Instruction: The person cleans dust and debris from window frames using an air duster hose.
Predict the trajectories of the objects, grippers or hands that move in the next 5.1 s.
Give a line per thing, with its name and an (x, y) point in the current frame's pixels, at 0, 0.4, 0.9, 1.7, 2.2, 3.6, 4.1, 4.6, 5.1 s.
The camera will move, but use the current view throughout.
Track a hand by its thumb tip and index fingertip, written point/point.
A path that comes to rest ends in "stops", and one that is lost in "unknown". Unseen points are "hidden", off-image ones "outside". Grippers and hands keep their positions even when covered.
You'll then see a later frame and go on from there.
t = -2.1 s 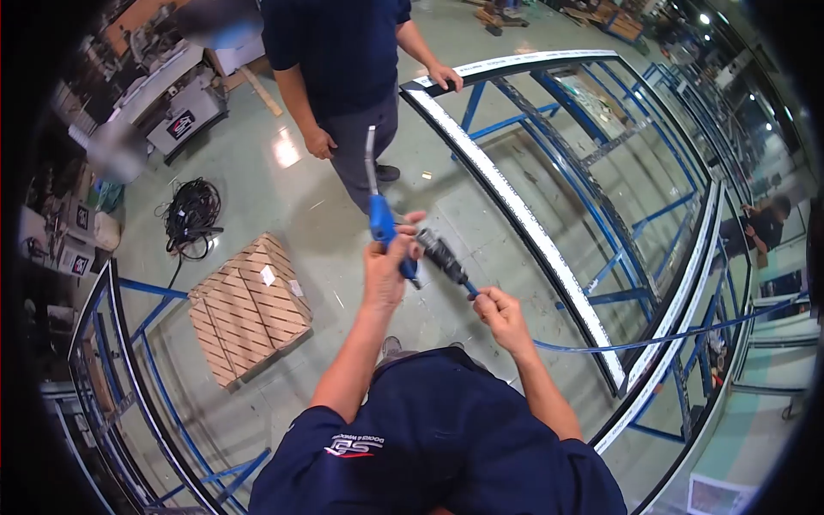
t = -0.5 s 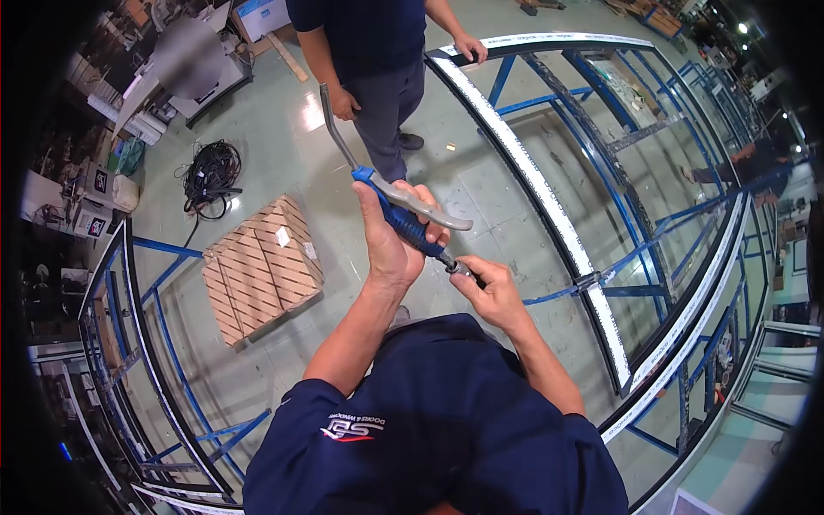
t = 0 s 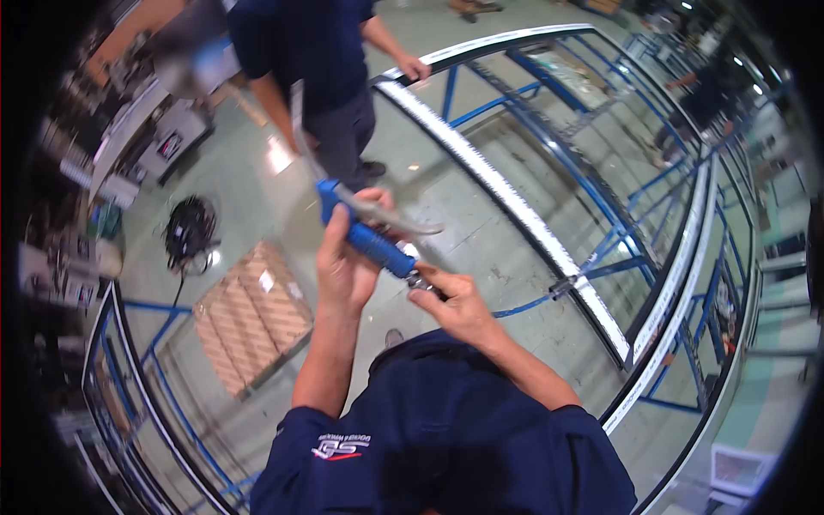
blue air blow gun: (357, 225) (399, 228) (553, 195) (454, 306) (283, 446) outside outside outside outside
blue air hose with metal couplers: (561, 288) (620, 324) (657, 350) (580, 302) (370, 448) outside outside outside outside
left hand: (334, 206)/(376, 190) (340, 187)/(425, 206) (490, 63)/(583, 160) (454, 324)/(467, 302) (290, 461)/(269, 433) outside outside outside outside
right hand: (408, 298)/(409, 268) (449, 311)/(454, 289) (577, 309)/(536, 328) (505, 324)/(470, 324) (316, 456)/(308, 441) outside outside outside outside

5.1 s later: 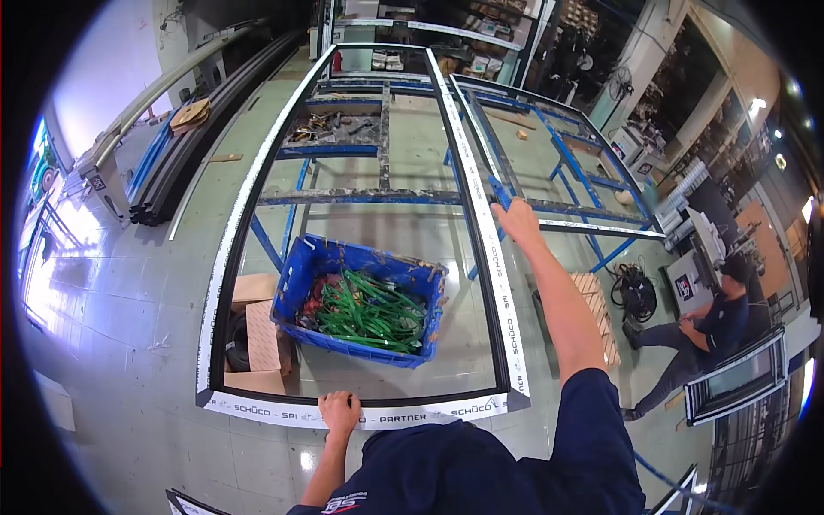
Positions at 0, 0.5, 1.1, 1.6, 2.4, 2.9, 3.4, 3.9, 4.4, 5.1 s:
blue air blow gun: (500, 192) (527, 224) (578, 239) (607, 200) (681, 236) (587, 355) (556, 350) (567, 361) (572, 411) (336, 395)
blue air hose with metal couplers: (663, 479) (658, 456) (679, 372) (702, 360) (711, 404) (672, 320) (639, 331) (602, 404) (608, 456) hidden
left hand: (353, 397)/(351, 398) (355, 396)/(352, 396) (415, 390)/(409, 395) (499, 376)/(490, 384) (497, 377)/(489, 384) (499, 375)/(491, 381) (499, 377)/(492, 384) (511, 396)/(494, 381) (517, 394)/(495, 388) (284, 404)/(263, 390)
right hand: (495, 206)/(512, 210) (524, 237)/(542, 252) (578, 247)/(590, 259) (605, 209)/(609, 223) (677, 240)/(678, 251) (599, 359)/(598, 353) (567, 357)/(574, 347) (566, 373)/(568, 376) (579, 416)/(574, 426) (341, 399)/(362, 406)

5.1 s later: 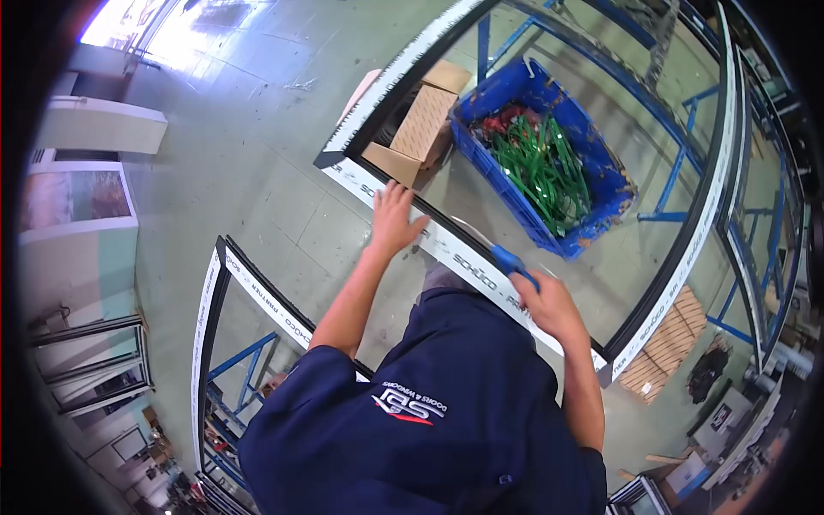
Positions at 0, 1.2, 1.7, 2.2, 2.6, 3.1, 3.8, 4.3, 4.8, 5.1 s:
blue air blow gun: (510, 264) outside outside (613, 1) outside outside outside outside outside hidden
blue air hose with metal couplers: hidden (713, 379) (636, 428) (537, 317) (323, 120) outside hidden hidden hidden hidden
left hand: (425, 218)/(411, 190) (385, 196)/(378, 172) (383, 194)/(379, 170) (337, 166)/(350, 152) (213, 133)/(218, 129) (227, 45)/(233, 43) unknown
right hand: (516, 277)/(523, 293) outside outside/(649, 4) (610, 2)/(629, 47) outside outside outside outside outside unknown

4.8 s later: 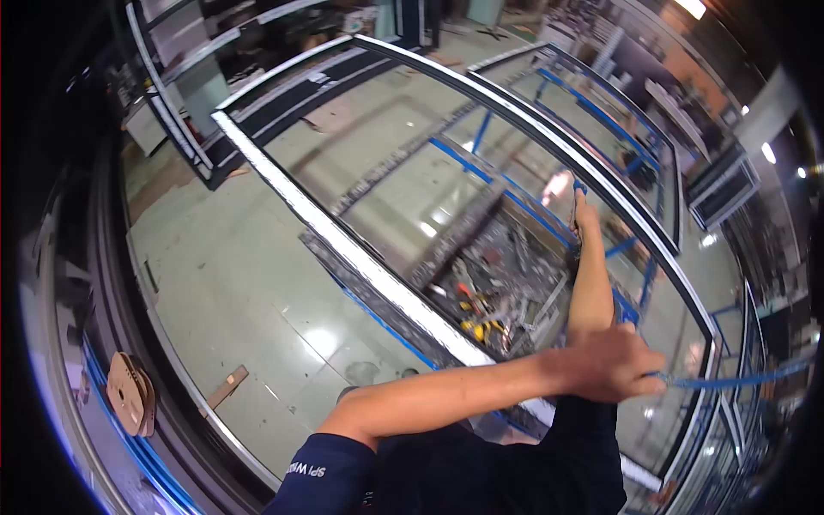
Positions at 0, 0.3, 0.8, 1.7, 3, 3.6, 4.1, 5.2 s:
blue air blow gun: (578, 188) (467, 77) (347, 33) (250, 82) (327, 213) (354, 364) (264, 464) outside
blue air hose with metal couplers: (702, 382) (639, 249) (427, 54) (322, 56) (279, 141) outside outside hidden
left hand: (654, 390)/(638, 372) (569, 229)/(546, 211) (368, 57)/(361, 60) (295, 82)/(298, 82) (238, 139)/(248, 160) (218, 440)/(233, 451) outside unknown
right hand: (577, 187)/(570, 214) (466, 78)/(466, 105) (345, 35)/(352, 51) (251, 84)/(266, 94) (321, 213)/(322, 236) (335, 364)/(342, 384) (257, 458)/(257, 465) outside

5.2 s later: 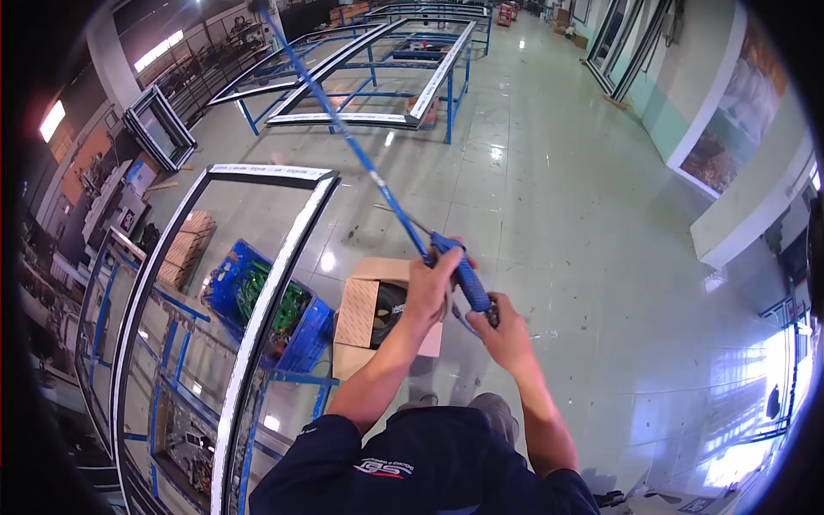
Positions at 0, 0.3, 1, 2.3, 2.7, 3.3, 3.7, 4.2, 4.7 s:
blue air blow gun: (458, 268) (485, 196) (470, 110) (473, 82) (473, 98) (407, 82) (413, 80) (468, 32) (421, 23)
blue air hose with metal couplers: (386, 193) (423, 145) (433, 86) (444, 70) (420, 106) (398, 107) (406, 90) (456, 52) (447, 33)
left hand: (456, 250)/(462, 241) (482, 187)/(481, 181) (464, 100)/(467, 106) (473, 83)/(475, 87) (392, 92)/(401, 93) (374, 93)/(380, 92) (370, 78)/(369, 80) (409, 43)/(421, 47) (433, 28)/(436, 32)
right hand: (475, 309)/(486, 301) (521, 219)/(510, 242) (498, 126)/(506, 138) (484, 80)/(481, 87) (476, 99)/(479, 104) (409, 84)/(415, 87) (416, 79)/(422, 82) (470, 34)/(475, 34) (426, 25)/(426, 25)

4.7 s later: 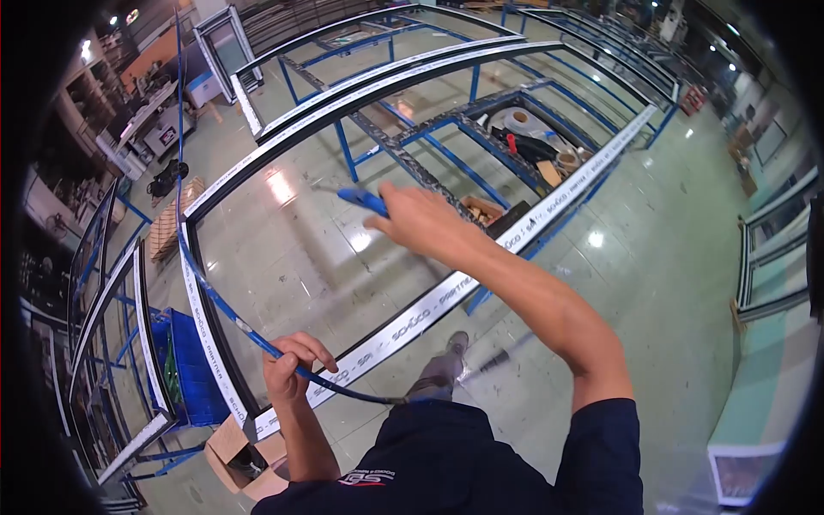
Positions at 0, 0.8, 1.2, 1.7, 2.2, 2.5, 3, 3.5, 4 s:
blue air blow gun: (362, 200) (561, 55) (620, 55) (654, 69) (669, 93) (650, 75) (627, 47) (674, 76) (682, 84)
blue air hose with metal couplers: (348, 391) (607, 183) (651, 139) (649, 103) (668, 112) (665, 105) (659, 83) (675, 79) (679, 70)
left hand: (288, 356)/(313, 360) (529, 177)/(536, 172) (614, 124)/(612, 129) (629, 73)/(627, 80) (649, 85)/(649, 88) (653, 86)/(651, 86) (647, 71)/(645, 72) (652, 63)/(653, 65) (659, 44)/(660, 47)
right hand: (374, 225)/(397, 206) (564, 64)/(569, 64) (620, 61)/(625, 62) (654, 74)/(658, 78) (670, 96)/(674, 99) (651, 78)/(653, 79) (630, 51)/(630, 53) (674, 78)/(677, 81) (683, 85)/(686, 87)

